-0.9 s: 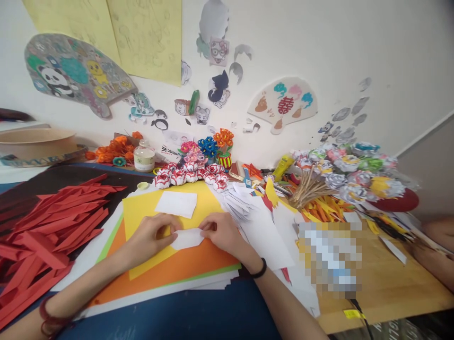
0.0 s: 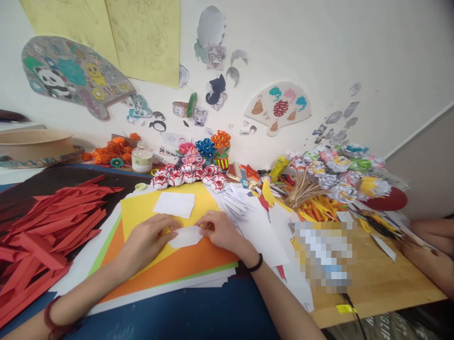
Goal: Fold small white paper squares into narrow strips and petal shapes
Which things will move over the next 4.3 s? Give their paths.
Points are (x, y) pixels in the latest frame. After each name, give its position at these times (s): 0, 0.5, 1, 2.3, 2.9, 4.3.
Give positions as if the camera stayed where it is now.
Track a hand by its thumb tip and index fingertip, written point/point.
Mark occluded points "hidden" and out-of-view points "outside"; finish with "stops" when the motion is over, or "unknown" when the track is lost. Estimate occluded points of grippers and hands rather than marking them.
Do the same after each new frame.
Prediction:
left hand: (178, 231)/(179, 231) (177, 231)/(179, 229) (176, 230)/(178, 235) (174, 237)/(179, 237) (173, 232)/(179, 233) (173, 242)/(175, 246)
right hand: (203, 232)/(196, 229) (196, 233)/(192, 231) (196, 231)/(188, 229) (197, 229)/(192, 231) (196, 228)/(195, 231) (195, 236)/(201, 247)

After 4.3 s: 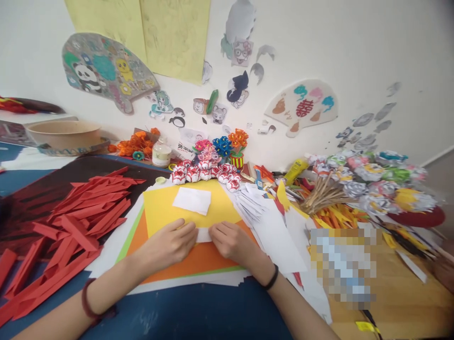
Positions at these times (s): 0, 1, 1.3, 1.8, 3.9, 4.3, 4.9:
left hand: (192, 237)/(193, 241) (187, 235)/(190, 240) (186, 233)/(196, 234) (187, 236)/(203, 232) unknown
right hand: (213, 233)/(218, 244) (224, 231)/(215, 233) (223, 230)/(219, 236) (217, 234)/(211, 236) (215, 240)/(212, 241) (212, 243)/(214, 241) (213, 233)/(214, 238)

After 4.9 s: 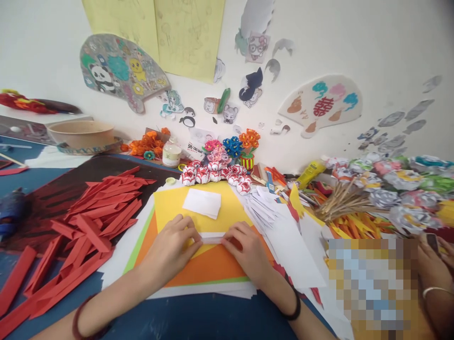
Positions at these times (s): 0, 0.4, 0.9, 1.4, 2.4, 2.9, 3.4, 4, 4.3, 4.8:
left hand: (199, 237)/(198, 244) (199, 235)/(196, 242) (199, 236)/(196, 243) (195, 240)/(213, 241) (194, 243)/(210, 244) (180, 247)/(196, 246) (212, 233)/(206, 231) (210, 235)/(208, 238) (204, 238)/(200, 244) (200, 238)/(200, 243)
right hand: (224, 239)/(225, 244) (224, 238)/(225, 243) (224, 237)/(226, 243) (226, 237)/(231, 237) (228, 240)/(226, 226) (228, 240)/(226, 230) (226, 241)/(225, 233) (220, 242)/(221, 242) (226, 239)/(221, 246) (229, 240)/(227, 243)

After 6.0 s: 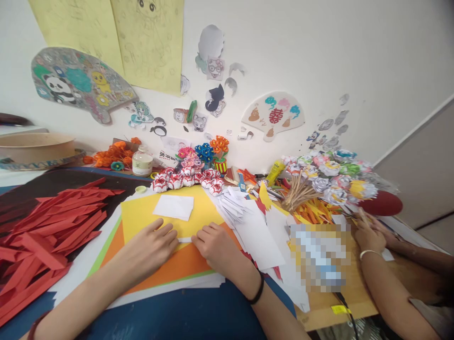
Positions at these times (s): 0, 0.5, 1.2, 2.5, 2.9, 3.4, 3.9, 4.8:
small white folded paper: (184, 240) (186, 239) (183, 235) (234, 196) hidden hidden hidden hidden
left hand: (174, 241)/(169, 248) (175, 239)/(173, 245) (162, 233)/(169, 240) (168, 201)/(172, 192) (166, 205)/(166, 206) (163, 201)/(165, 199) (156, 217)/(171, 214) (177, 211)/(171, 192)
right hand: (203, 238)/(199, 246) (199, 235)/(199, 242) (199, 232)/(193, 237) (242, 203)/(239, 195) (218, 203)/(213, 188) (182, 210)/(184, 192) (200, 193)/(182, 198) (182, 220)/(181, 211)

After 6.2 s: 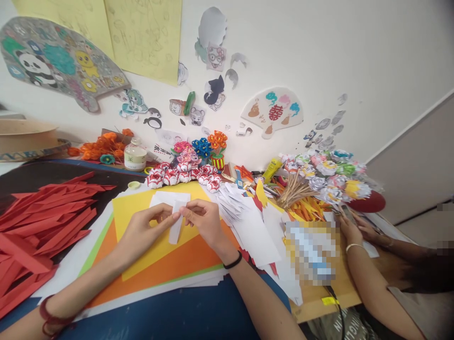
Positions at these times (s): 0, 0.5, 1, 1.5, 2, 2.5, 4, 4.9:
small white folded paper: (177, 222) (173, 226) (172, 238) (170, 245) (165, 242) (170, 236) (189, 224) (193, 235)
left hand: (177, 216)/(175, 223) (178, 215)/(173, 224) (177, 214)/(176, 220) (176, 213)/(176, 227) (176, 212)/(174, 223) (180, 209)/(173, 220) (190, 202)/(188, 209) (191, 208)/(183, 223)
right hand: (180, 210)/(182, 212) (182, 210)/(183, 214) (177, 217)/(180, 219) (175, 219)/(180, 227) (173, 218)/(179, 225) (177, 215)/(180, 222) (194, 203)/(193, 212) (194, 208)/(199, 218)

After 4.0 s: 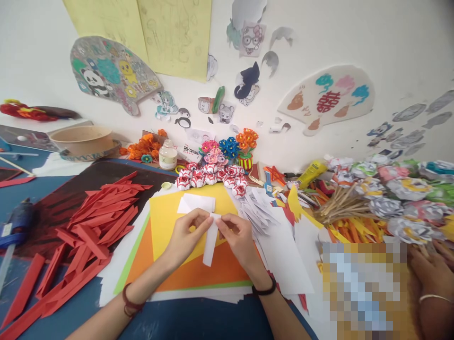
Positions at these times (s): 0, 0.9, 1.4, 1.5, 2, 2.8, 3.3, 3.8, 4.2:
small white folded paper: (211, 240) (215, 252) (215, 248) (216, 247) (216, 244) (221, 231) (230, 227) (229, 219) (223, 224)
left hand: (213, 218)/(211, 223) (214, 224)/(206, 238) (214, 223)/(208, 236) (217, 227)/(208, 238) (216, 225)/(210, 240) (221, 231)/(215, 247) (223, 236)/(217, 251) (219, 233)/(211, 249) (213, 225)/(214, 225)
right hand: (217, 220)/(216, 228) (217, 225)/(221, 236) (219, 223)/(223, 234) (220, 222)/(225, 233) (221, 218)/(223, 230) (233, 211)/(232, 223) (241, 207)/(240, 220) (237, 207)/(229, 214) (215, 228)/(216, 222)

